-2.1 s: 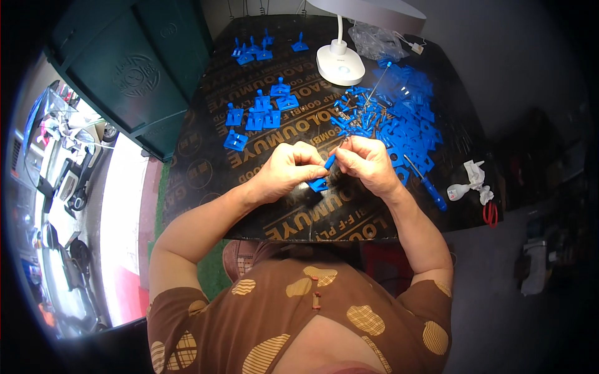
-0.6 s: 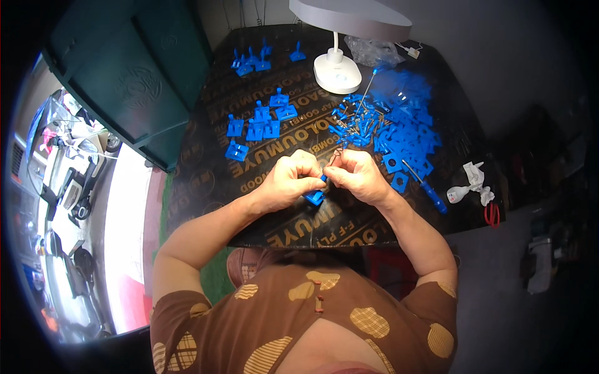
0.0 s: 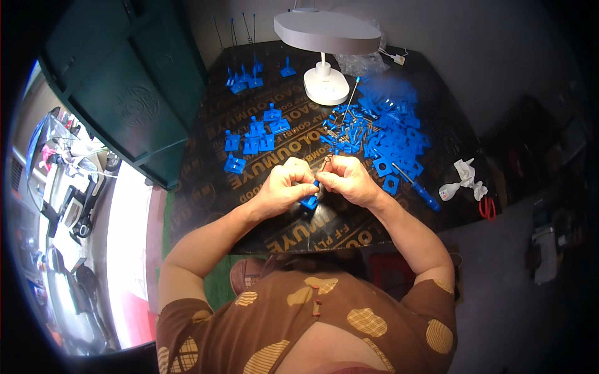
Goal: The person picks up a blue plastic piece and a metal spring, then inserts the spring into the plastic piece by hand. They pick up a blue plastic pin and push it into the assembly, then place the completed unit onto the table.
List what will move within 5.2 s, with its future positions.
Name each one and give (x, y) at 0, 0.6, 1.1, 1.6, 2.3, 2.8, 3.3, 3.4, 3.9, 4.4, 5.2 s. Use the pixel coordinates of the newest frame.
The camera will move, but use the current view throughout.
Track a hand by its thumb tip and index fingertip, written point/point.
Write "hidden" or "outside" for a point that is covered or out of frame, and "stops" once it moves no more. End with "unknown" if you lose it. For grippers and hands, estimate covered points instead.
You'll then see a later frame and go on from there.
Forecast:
blue plastic base with coiled spring antenna: (314, 193) (312, 190) (312, 184) (313, 183) (318, 186) (315, 188) (313, 190) (313, 191) (312, 191) (314, 208) (316, 215)
left hand: (314, 192)/(313, 190) (314, 190)/(311, 187) (314, 186)/(310, 182) (315, 184)/(310, 182) (318, 186)/(313, 183) (315, 189)/(311, 185) (314, 192)/(311, 186) (313, 192)/(310, 187) (310, 193)/(306, 190) (315, 213)/(310, 207) (314, 220)/(308, 215)
right hand: (318, 176)/(321, 180) (320, 174)/(319, 177) (330, 162)/(323, 161) (340, 153)/(334, 159) (349, 152)/(342, 157) (346, 156)/(340, 163) (347, 152)/(340, 157) (347, 150)/(340, 156) (361, 142)/(352, 146) (376, 133)/(371, 130) (386, 126)/(383, 117)

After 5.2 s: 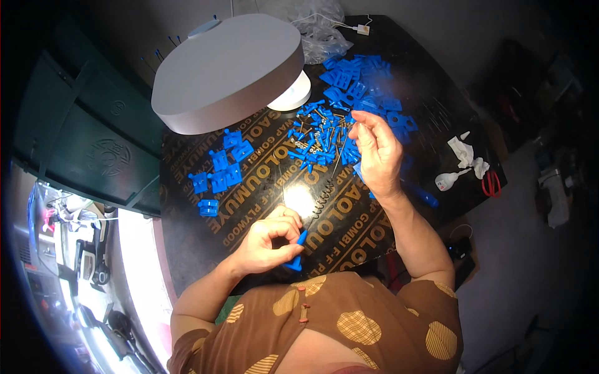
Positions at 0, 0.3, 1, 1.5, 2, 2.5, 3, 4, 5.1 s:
blue plastic base with coiled spring antenna: (299, 251) (299, 250) (299, 250) (299, 249) (293, 228) (297, 229) (295, 227) (299, 217) (298, 213)
left hand: (300, 251)/(292, 247) (300, 251)/(293, 247) (300, 250)/(292, 247) (300, 248)/(291, 247) (297, 228)/(289, 227) (300, 227)/(293, 226) (298, 225)/(295, 222) (294, 224)/(296, 213) (301, 231)/(295, 215)
right hand: (359, 127)/(353, 116) (358, 127)/(353, 117) (357, 129)/(353, 120) (358, 129)/(352, 118) (322, 161)/(313, 168) (304, 189)/(303, 193) (304, 190)/(303, 196) (307, 187)/(308, 194) (308, 186)/(308, 191)

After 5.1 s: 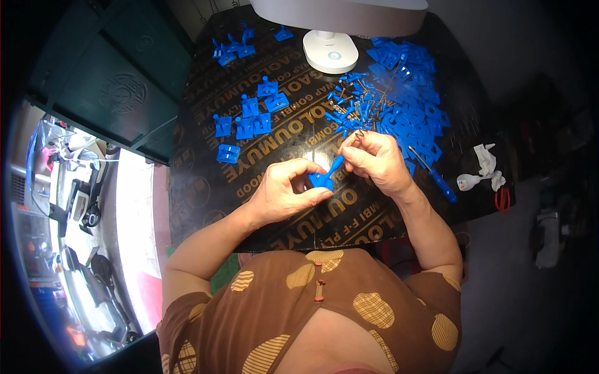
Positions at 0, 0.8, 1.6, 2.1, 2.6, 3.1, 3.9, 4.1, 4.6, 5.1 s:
blue plastic base with coiled spring antenna: (327, 176) (326, 176) (330, 189) (333, 198) (317, 214) (204, 118) (217, 81) (221, 79) (213, 76) (212, 66)
left hand: (326, 196)/(321, 177) (323, 193)/(324, 177) (325, 183)/(325, 175) (334, 196)/(326, 188) (316, 211)/(310, 205) (203, 116)/(194, 123) (214, 81)/(211, 83) (217, 79)/(216, 80) (211, 74)/(207, 73) (210, 65)/(205, 62)
right hand: (345, 150)/(343, 156) (343, 155)/(343, 163) (341, 163)/(342, 168) (334, 173)/(334, 174) (342, 167)/(332, 172) (339, 166)/(332, 172) (338, 171)/(334, 175) (338, 174)/(335, 178) (340, 176)/(335, 178) unknown

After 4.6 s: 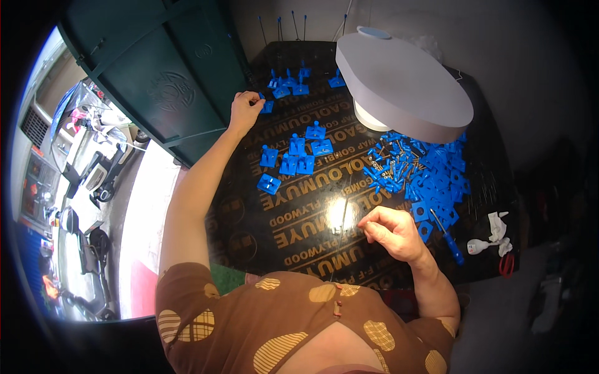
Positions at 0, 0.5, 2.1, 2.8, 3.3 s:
blue plastic base with coiled spring antenna: (265, 105) (264, 94) hidden (273, 90) (273, 90)
left hand: (262, 102)/(259, 100) (263, 92)/(258, 88) (297, 86)/(292, 80) (310, 59)/(307, 54) (322, 51)/(321, 46)

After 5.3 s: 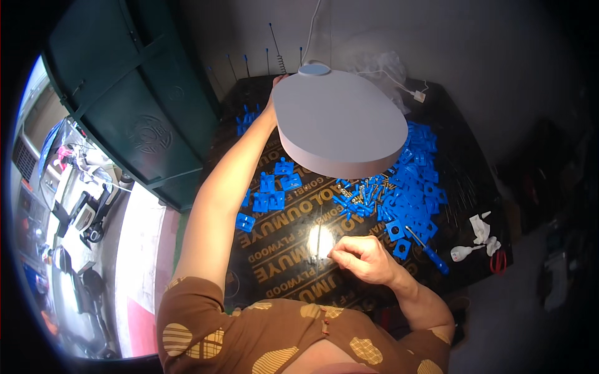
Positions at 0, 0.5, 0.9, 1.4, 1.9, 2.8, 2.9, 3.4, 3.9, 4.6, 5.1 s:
blue plastic base with coiled spring antenna: hidden (272, 117) (257, 237) (326, 279) (334, 243) (330, 241) (329, 242) (325, 237) (327, 244) stops
left hand: (303, 80)/(310, 80) (267, 109)/(270, 99) (240, 225)/(253, 213) (334, 253)/(345, 256) (321, 244)/(328, 226) (316, 249)/(321, 220) (313, 246)/(319, 221) (317, 255)/(318, 222) (310, 247)/(322, 230) (319, 258)/(321, 232) (318, 257)/(318, 226)
right hand: (338, 253)/(338, 256) (336, 250)/(336, 255) (334, 241)/(333, 250) (345, 231)/(338, 238) (374, 207)/(363, 214) (357, 222)/(351, 227) (357, 224)/(351, 228) (355, 227)/(348, 225) (358, 225)/(352, 229) (352, 231)/(347, 231) (351, 234)/(348, 232)

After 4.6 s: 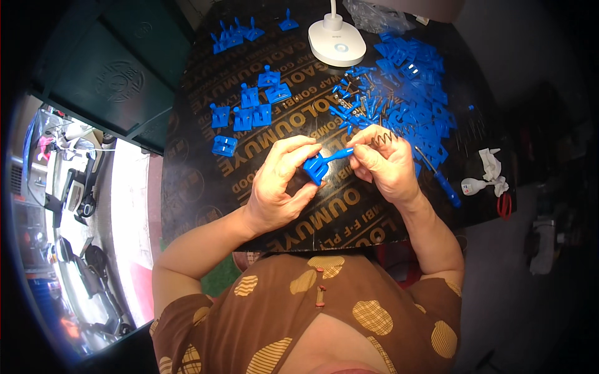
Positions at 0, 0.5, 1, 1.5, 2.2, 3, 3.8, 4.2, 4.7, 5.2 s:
blue plastic base with coiled spring antenna: (323, 163) (323, 163) (328, 163) (331, 162) (332, 174) (322, 193) (321, 195) (325, 190) (323, 192) (320, 195)
left hand: (316, 182)/(319, 147) (316, 181)/(314, 141) (320, 185)/(317, 143) (318, 179)/(322, 142) (308, 164)/(333, 174) (323, 185)/(331, 183) (324, 190)/(332, 188) (291, 147)/(299, 168) (311, 167)/(321, 171) (325, 188)/(332, 186)
right hand: (357, 147)/(351, 147) (356, 150)/(351, 148) (359, 144)/(359, 150) (360, 140)/(362, 153) (354, 142)/(361, 160) (333, 160)/(339, 174) (332, 162)/(338, 173) (338, 156)/(345, 171) (337, 158)/(343, 172) (332, 162)/(337, 174)

